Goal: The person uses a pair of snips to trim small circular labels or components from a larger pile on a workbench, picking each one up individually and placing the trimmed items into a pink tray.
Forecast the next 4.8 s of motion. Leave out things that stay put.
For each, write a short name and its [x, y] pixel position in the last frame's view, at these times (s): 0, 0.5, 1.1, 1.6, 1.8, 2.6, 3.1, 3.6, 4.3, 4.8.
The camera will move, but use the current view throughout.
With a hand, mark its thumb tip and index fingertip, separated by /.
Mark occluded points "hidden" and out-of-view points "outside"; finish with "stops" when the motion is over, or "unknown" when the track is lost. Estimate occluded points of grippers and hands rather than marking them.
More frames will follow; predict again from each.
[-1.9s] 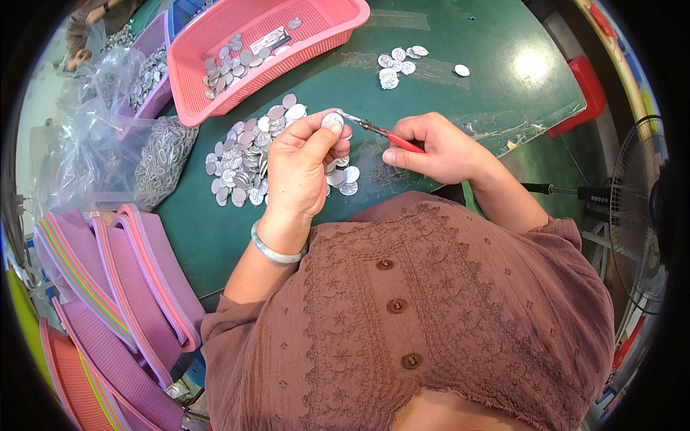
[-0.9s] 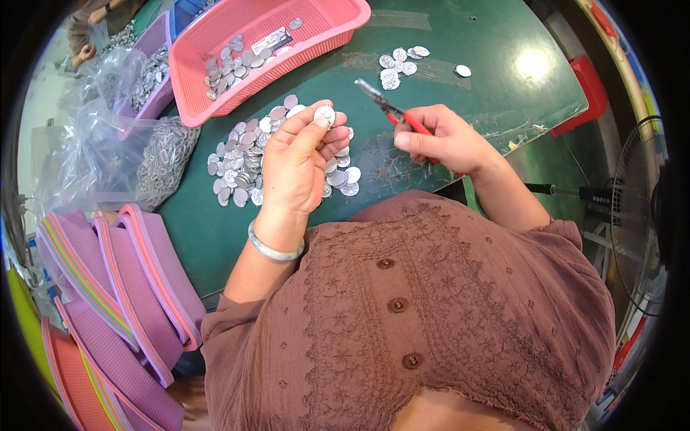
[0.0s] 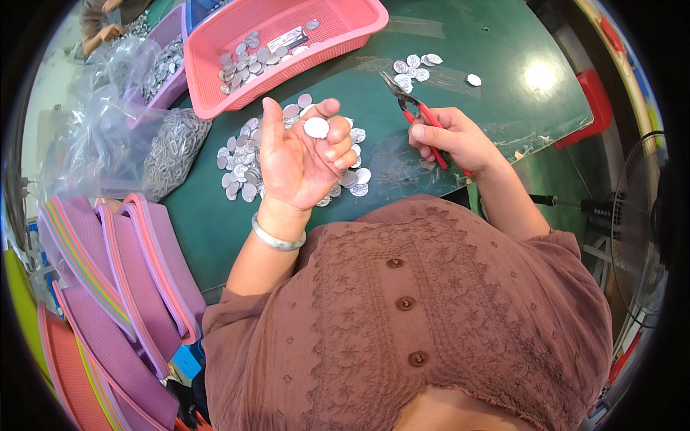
red-handled snips: [415, 110] [413, 110] [414, 110] [398, 127] [396, 129] [399, 131] [399, 132] [403, 138] [412, 113] [412, 112]
silver oval medallion: [316, 127] [231, 66] hidden hidden hidden hidden hidden hidden hidden hidden
left hand: [265, 101]/[338, 103] [203, 48]/[246, 38] [336, 128]/[337, 119] [340, 110]/[344, 106] [346, 111]/[346, 109] [350, 117]/[355, 107] [351, 118]/[355, 107] [354, 120]/[357, 111] [321, 113]/[344, 99] [316, 104]/[337, 93]
right hand: [412, 129]/[415, 139] [412, 129]/[416, 140] [410, 130]/[416, 141] [398, 153]/[409, 155] [397, 158]/[410, 154] [399, 156]/[418, 154] [398, 157]/[417, 154] [403, 160]/[417, 164] [407, 136]/[421, 146] [407, 132]/[419, 143]

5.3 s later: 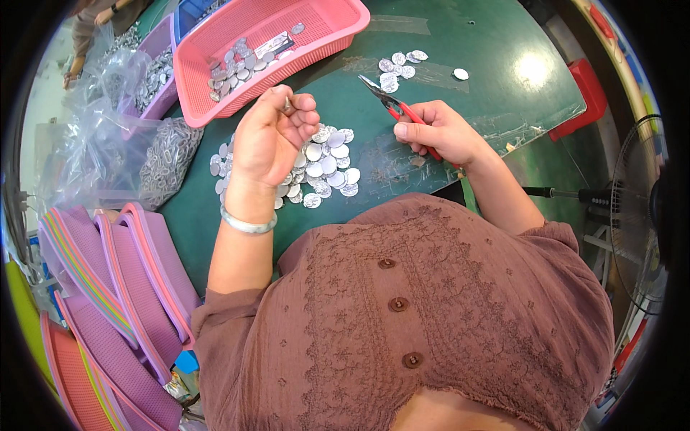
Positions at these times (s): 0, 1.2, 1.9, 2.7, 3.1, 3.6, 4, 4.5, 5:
red-handled snips: [399, 110] [402, 108] [388, 130] [387, 139] [389, 144] [394, 120] [393, 122] [393, 129] [392, 129]
silver oval medallion: hidden hidden [327, 118] [335, 132] [336, 135] [329, 124] [329, 123] [331, 123] [305, 141]
left hand: [273, 84]/[292, 96] [334, 141]/[336, 133] [329, 122]/[326, 108] [337, 131]/[339, 127] [337, 135]/[341, 129] [314, 124]/[330, 117] [309, 123]/[330, 116] [313, 123]/[331, 115] [277, 113]/[319, 121]
right hand: [394, 128]/[407, 138] [396, 127]/[410, 137] [390, 160]/[406, 152] [390, 163]/[411, 157] [392, 170]/[416, 168] [394, 144]/[411, 151] [393, 148]/[406, 151] [393, 158]/[405, 151] [394, 158]/[405, 151]

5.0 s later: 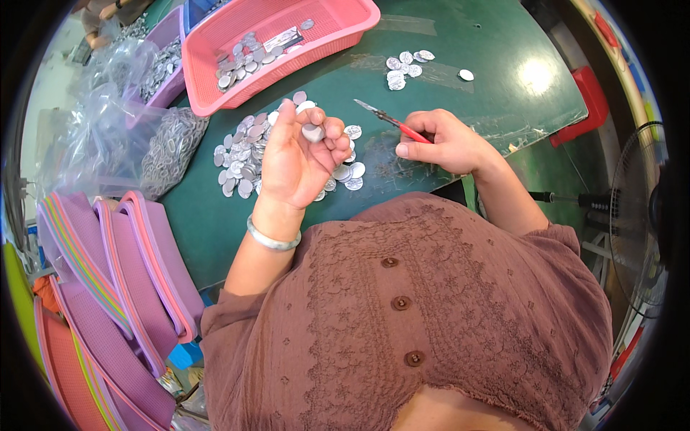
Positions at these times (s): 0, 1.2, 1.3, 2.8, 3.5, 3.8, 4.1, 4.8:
left hand: [286, 104]/[328, 113] [287, 91]/[333, 97] [290, 90]/[329, 97] [335, 111]/[333, 104] [344, 114]/[337, 101] [343, 115]/[338, 102] [344, 115]/[337, 102] [341, 110]/[330, 92]
right hand: [399, 153]/[409, 148] [401, 147]/[419, 149] [401, 146]/[419, 149] [398, 159]/[415, 150] [397, 158]/[418, 150] [396, 158]/[414, 150] [395, 154]/[418, 146] [394, 154]/[402, 164]

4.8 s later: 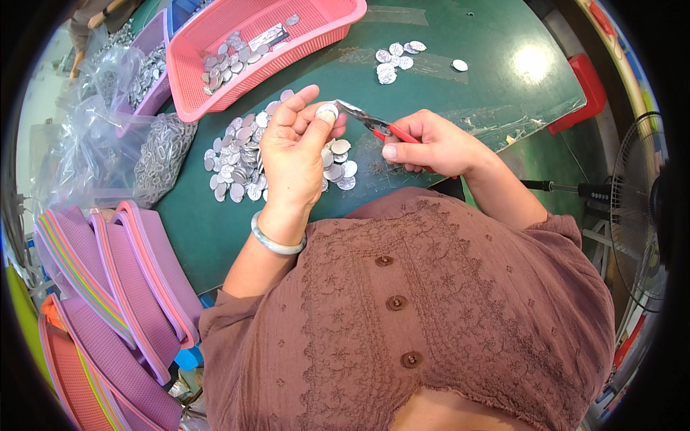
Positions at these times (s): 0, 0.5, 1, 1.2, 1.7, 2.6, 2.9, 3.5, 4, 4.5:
red-handled snips: [385, 129] [383, 125] [380, 127] [380, 127] [378, 128] [380, 113] [386, 104] [412, 90] [433, 86] [433, 85]
silver oval medallion: [327, 112] [321, 110] [326, 117] [326, 117] [325, 118] [309, 110] [292, 97] [347, 87] [375, 82] [375, 82]
left hand: [328, 109]/[316, 90] [325, 107]/[320, 98] [329, 113]/[327, 110] [330, 114]/[328, 111] [326, 115]/[326, 112] [309, 107]/[308, 95] [279, 107]/[288, 81] [350, 83]/[352, 75] [348, 144]/[338, 124] [342, 145]/[329, 137]
right hand: [385, 152]/[394, 161] [383, 153]/[397, 150] [382, 154]/[406, 146] [383, 154]/[403, 146] [381, 153]/[403, 148] [379, 138]/[399, 145] [383, 125]/[399, 136] [407, 106]/[407, 118] [428, 103]/[421, 114] [425, 104]/[420, 114]

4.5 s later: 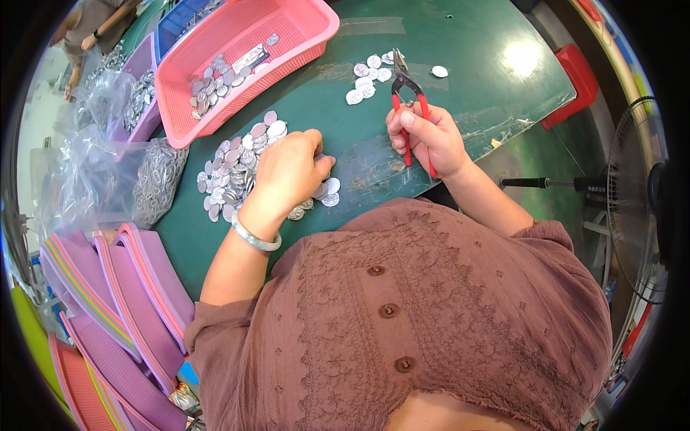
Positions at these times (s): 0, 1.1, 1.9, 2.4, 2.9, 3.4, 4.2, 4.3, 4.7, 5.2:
red-handled snips: [410, 96] [362, 134] [359, 136] [359, 132] [356, 127] [356, 130] [346, 147] [346, 147] [347, 148] [352, 154]
silver oval medallion: hidden [291, 137] [295, 142] [262, 126] hidden hidden hidden hidden hidden hidden
silver oval medallion: hidden hidden hidden hidden hidden [280, 137] [293, 144] [293, 144] [295, 146] [298, 148]
left hand: [326, 162]/[312, 155] [285, 144]/[288, 137] [280, 149]/[278, 133] [259, 137]/[244, 118] [290, 139]/[282, 130] [290, 134]/[289, 130] [296, 150]/[304, 162] [296, 151]/[303, 164] [298, 152]/[306, 164] [298, 152]/[310, 165]
right hand: [402, 116]/[398, 126] [366, 167]/[377, 163] [361, 168]/[375, 162] [364, 163]/[375, 160] [360, 157]/[373, 157] [358, 159]/[374, 159] [352, 175]/[370, 166] [352, 176]/[372, 167] [352, 176]/[374, 166] [352, 181]/[364, 180]

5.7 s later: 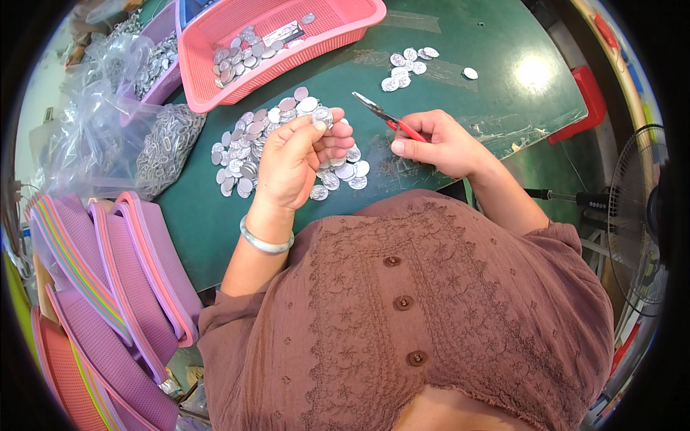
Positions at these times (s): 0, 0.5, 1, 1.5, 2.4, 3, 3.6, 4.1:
silver oval medallion: [321, 117] [327, 125] [290, 86] hidden hidden hidden hidden hidden
left hand: [318, 121]/[339, 115] [319, 123]/[328, 102] [261, 81]/[286, 62] [309, 135]/[326, 122] [333, 118]/[341, 111] [342, 121]/[344, 119] [342, 120]/[346, 114] [302, 101]/[330, 106]

